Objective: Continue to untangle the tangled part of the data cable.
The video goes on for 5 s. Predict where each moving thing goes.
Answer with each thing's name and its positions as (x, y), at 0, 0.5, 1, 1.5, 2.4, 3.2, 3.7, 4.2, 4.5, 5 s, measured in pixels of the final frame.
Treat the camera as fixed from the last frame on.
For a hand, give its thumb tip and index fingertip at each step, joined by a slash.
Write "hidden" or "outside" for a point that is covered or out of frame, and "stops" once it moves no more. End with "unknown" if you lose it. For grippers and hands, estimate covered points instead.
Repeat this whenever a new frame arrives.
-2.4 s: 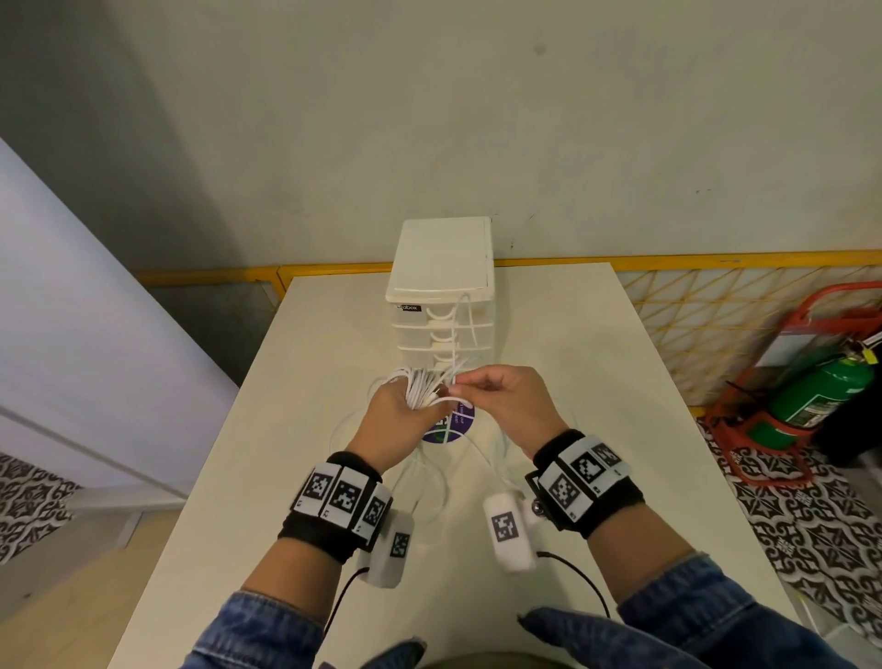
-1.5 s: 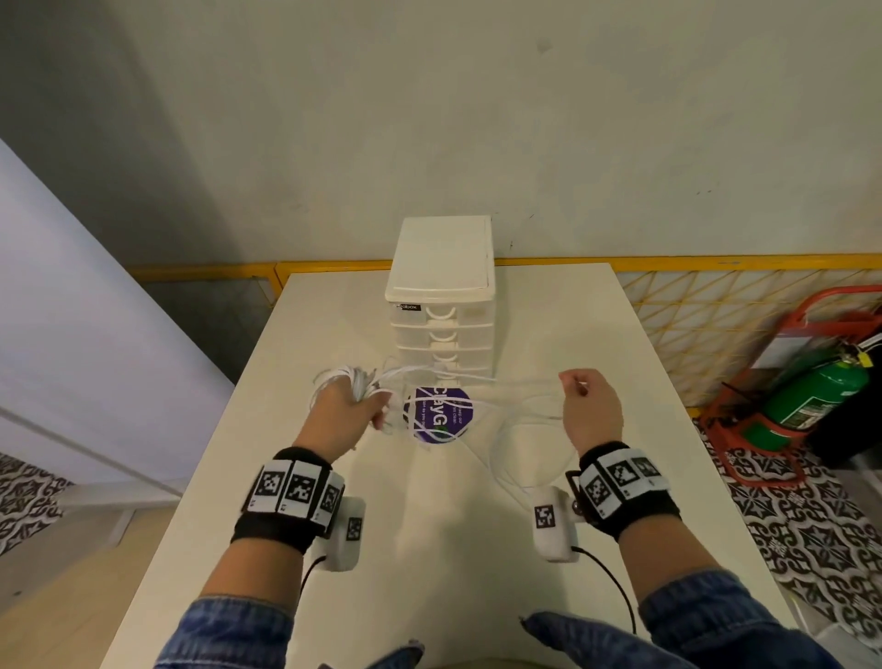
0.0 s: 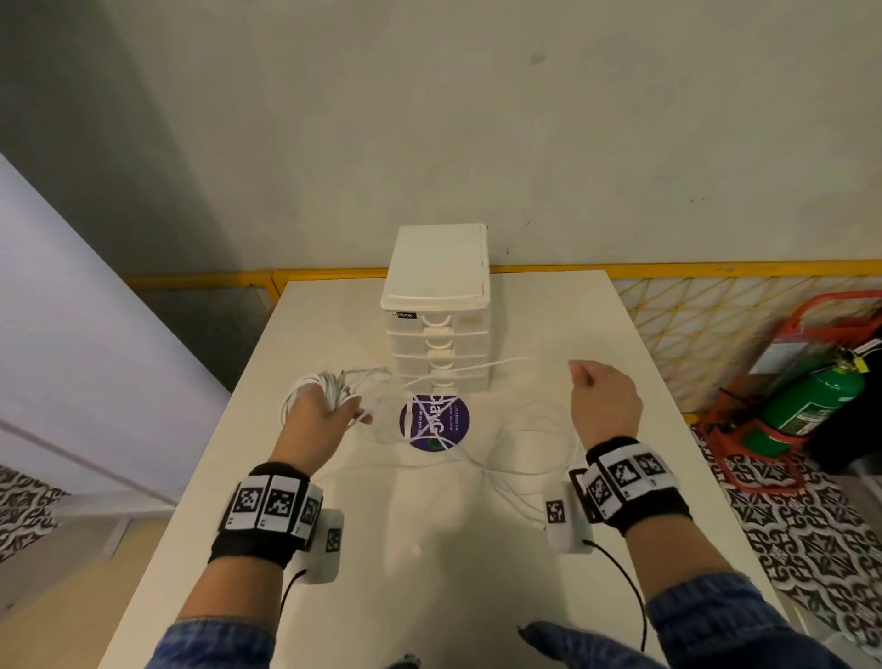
white data cable bundle: (413, 407) (413, 399) (414, 399) (401, 404) (407, 412) (434, 413) (430, 408) (433, 415) (448, 421) (427, 414)
left hand: (358, 399)/(350, 426) (421, 393)/(406, 400) (395, 388)/(387, 404) (334, 389)/(338, 416) (380, 393)/(379, 409) (420, 394)/(418, 424) (434, 407)/(405, 412) (426, 402)/(426, 419) (446, 411)/(444, 440) (384, 389)/(374, 407)
right hand: (581, 370)/(572, 364) (444, 403)/(443, 410) (525, 386)/(503, 352) (569, 365)/(557, 355) (513, 397)/(522, 381) (478, 387)/(452, 372) (463, 383)/(458, 394) (476, 395)/(467, 394) (488, 375)/(478, 386) (473, 415)/(473, 412)

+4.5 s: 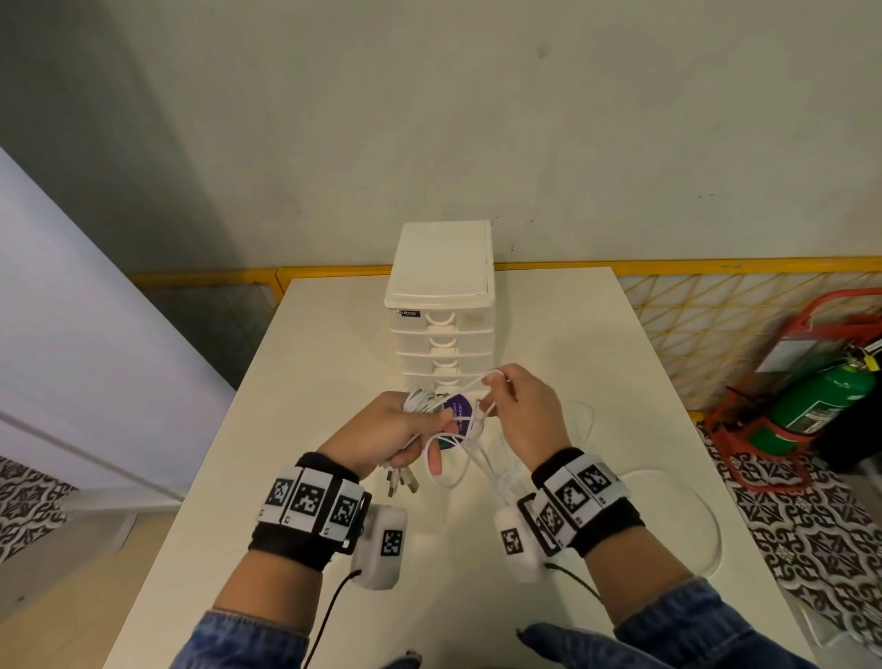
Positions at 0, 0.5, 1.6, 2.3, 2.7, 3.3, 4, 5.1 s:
white data cable bundle: (452, 421) (431, 413) (438, 399) (434, 389) (417, 363) (425, 356) (431, 379) (442, 404)
left hand: (450, 410)/(448, 440) (388, 388)/(378, 406) (416, 389)/(412, 406) (404, 358)/(394, 393) (382, 320)/(374, 354) (363, 325)/(350, 360) (399, 352)/(388, 389) (415, 376)/(401, 430)
right hand: (493, 374)/(482, 385) (477, 414)/(477, 411) (482, 403)/(476, 394) (453, 419)/(458, 380) (462, 414)/(453, 413) (527, 374)/(514, 358) (490, 383)/(478, 389) (478, 388)/(475, 398)

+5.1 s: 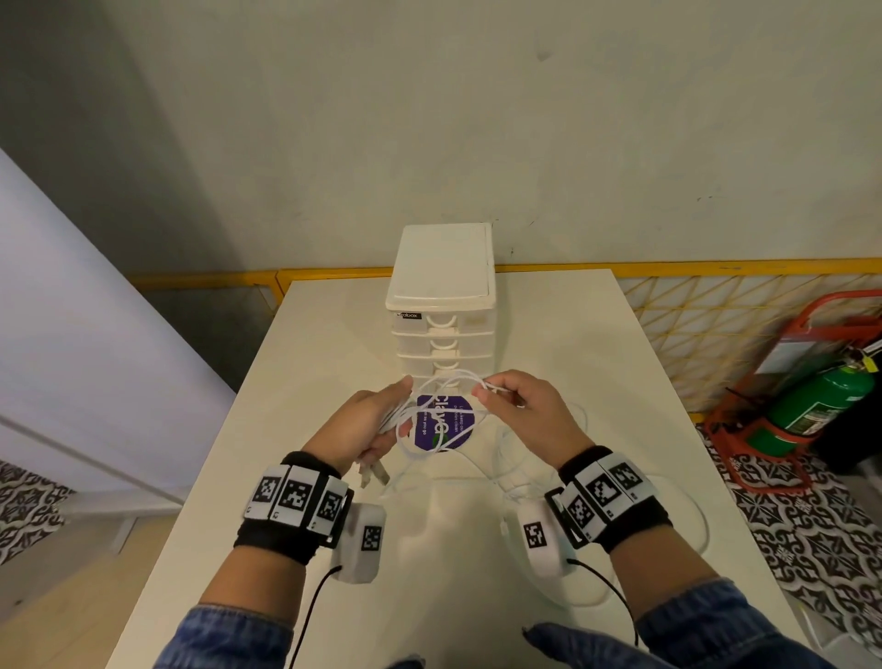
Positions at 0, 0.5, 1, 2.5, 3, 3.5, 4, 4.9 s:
white data cable bundle: (444, 407) (446, 407) (450, 400) (422, 424) (419, 426) (420, 422) (423, 419) (418, 414)
left hand: (417, 379)/(403, 432) (430, 391)/(428, 427) (449, 403)/(444, 419) (338, 378)/(328, 401) (322, 358)/(322, 378) (382, 365)/(376, 386) (314, 357)/(314, 378) (283, 355)/(280, 372)
right hand: (480, 391)/(477, 401) (500, 389)/(482, 380) (500, 380)/(496, 373) (490, 395)/(461, 407) (512, 435)/(520, 456) (506, 425)/(486, 383) (519, 418)/(531, 438) (570, 428)/(562, 428)

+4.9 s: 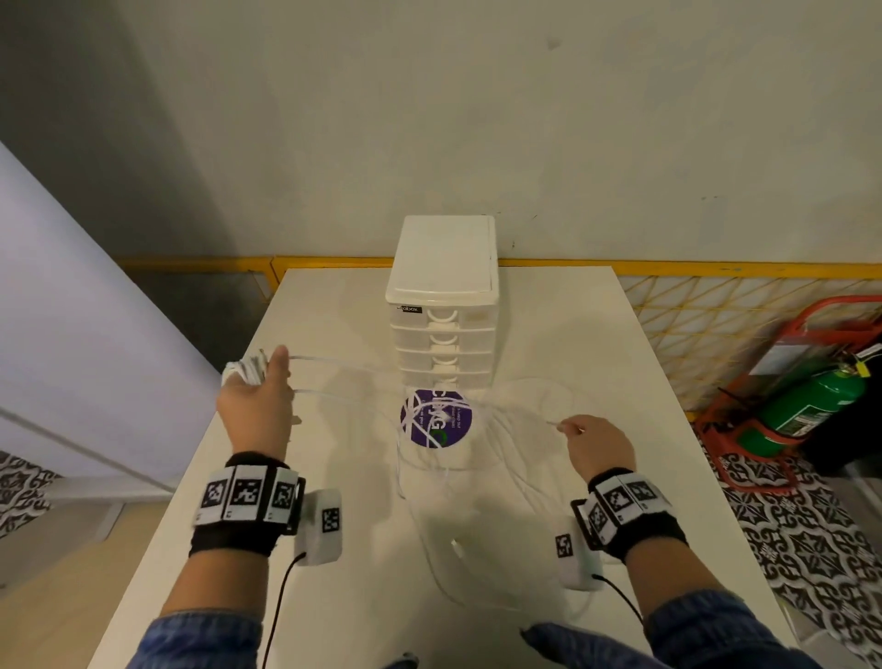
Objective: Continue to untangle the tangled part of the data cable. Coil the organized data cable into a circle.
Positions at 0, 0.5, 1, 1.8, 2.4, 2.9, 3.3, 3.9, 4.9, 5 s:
white data cable bundle: (416, 411) (417, 412) (415, 418) (416, 415) (418, 423) (427, 434) (422, 432) (410, 383) (411, 400) (420, 406)
left hand: (279, 347)/(276, 364) (364, 340)/(357, 361) (310, 345)/(308, 364) (307, 344)/(307, 363) (408, 363)/(390, 386) (421, 441)/(411, 446) (424, 442)/(419, 444) (436, 374)/(419, 390) (424, 386)/(401, 399) (375, 368)/(363, 392)
right hand: (569, 427)/(560, 428) (453, 421)/(450, 421) (576, 431)/(575, 426) (567, 442)/(566, 425) (435, 439)/(431, 433) (582, 383)/(573, 364) (467, 380)/(458, 382) (440, 391)/(426, 363) (476, 375)/(462, 362) (524, 345)/(519, 334)

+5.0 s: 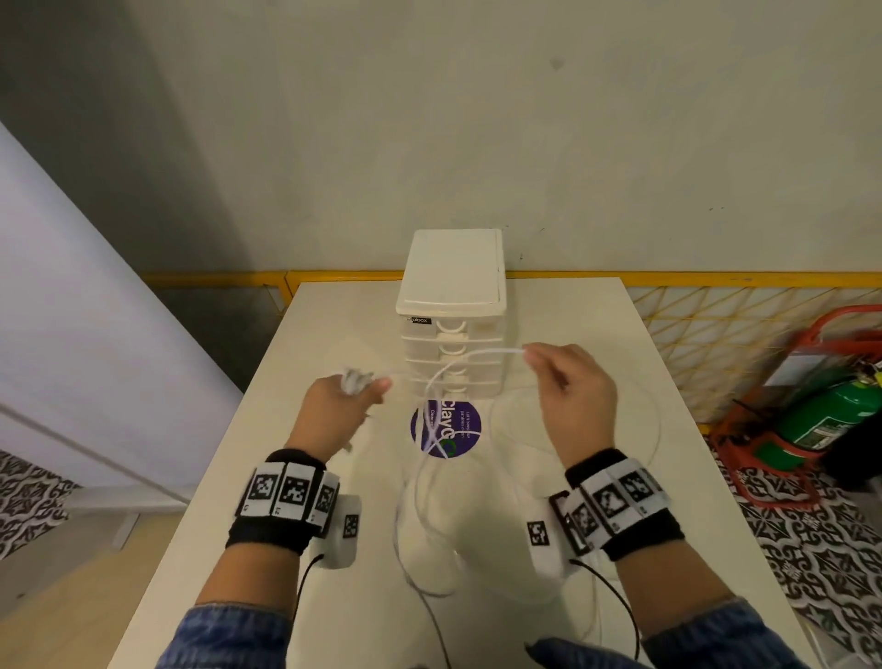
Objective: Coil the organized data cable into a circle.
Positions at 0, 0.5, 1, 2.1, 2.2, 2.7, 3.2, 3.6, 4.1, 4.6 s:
white data cable bundle: (430, 414) (421, 415) (416, 393) (349, 382) (345, 380) (391, 405) (446, 381) (345, 314) (453, 410) (412, 334)
left hand: (386, 377)/(374, 401) (384, 361)/(380, 388) (424, 373)/(396, 386) (317, 343)/(308, 373) (306, 339)/(300, 365) (409, 371)/(398, 402) (402, 319)/(428, 355) (324, 264)/(350, 281) (454, 356)/(480, 417) (368, 274)/(392, 296)
right hand: (531, 355)/(525, 344) (502, 386)/(536, 361) (424, 462)/(410, 436) (508, 432)/(491, 430) (498, 438)/(492, 457) (428, 422)/(431, 364) (471, 398)/(473, 396) (452, 436)/(438, 430) (481, 367)/(470, 354) (475, 420)/(460, 420)

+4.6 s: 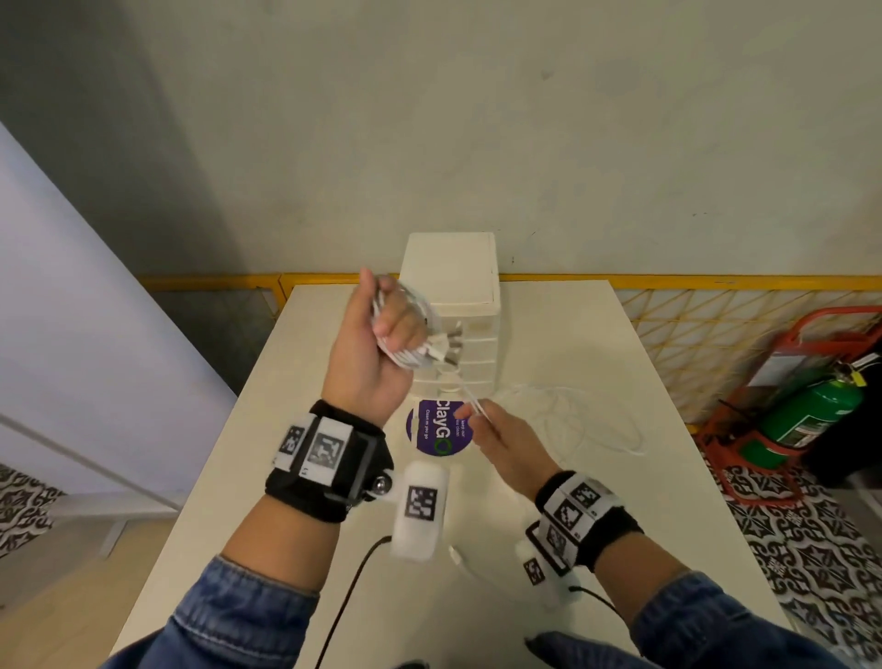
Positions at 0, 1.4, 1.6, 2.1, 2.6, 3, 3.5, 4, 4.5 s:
white data cable bundle: (411, 331) (353, 299) (399, 361) (464, 389) (378, 343) (455, 412) (451, 376) (342, 304) (448, 409)
left hand: (369, 272)/(393, 292) (390, 282)/(402, 326) (436, 354)/(432, 388) (441, 334)/(490, 380) (354, 303)/(388, 315) (445, 350)/(490, 424) (425, 309)/(462, 354) (337, 267)/(373, 296) (484, 419)/(455, 446)
right hand: (471, 415)/(456, 416) (462, 444)/(446, 446) (472, 410)/(457, 416) (492, 369)/(470, 360) (456, 455)/(439, 444) (456, 385)/(452, 382) (462, 392)/(451, 393) (459, 441)/(443, 448) (488, 381)/(483, 387)

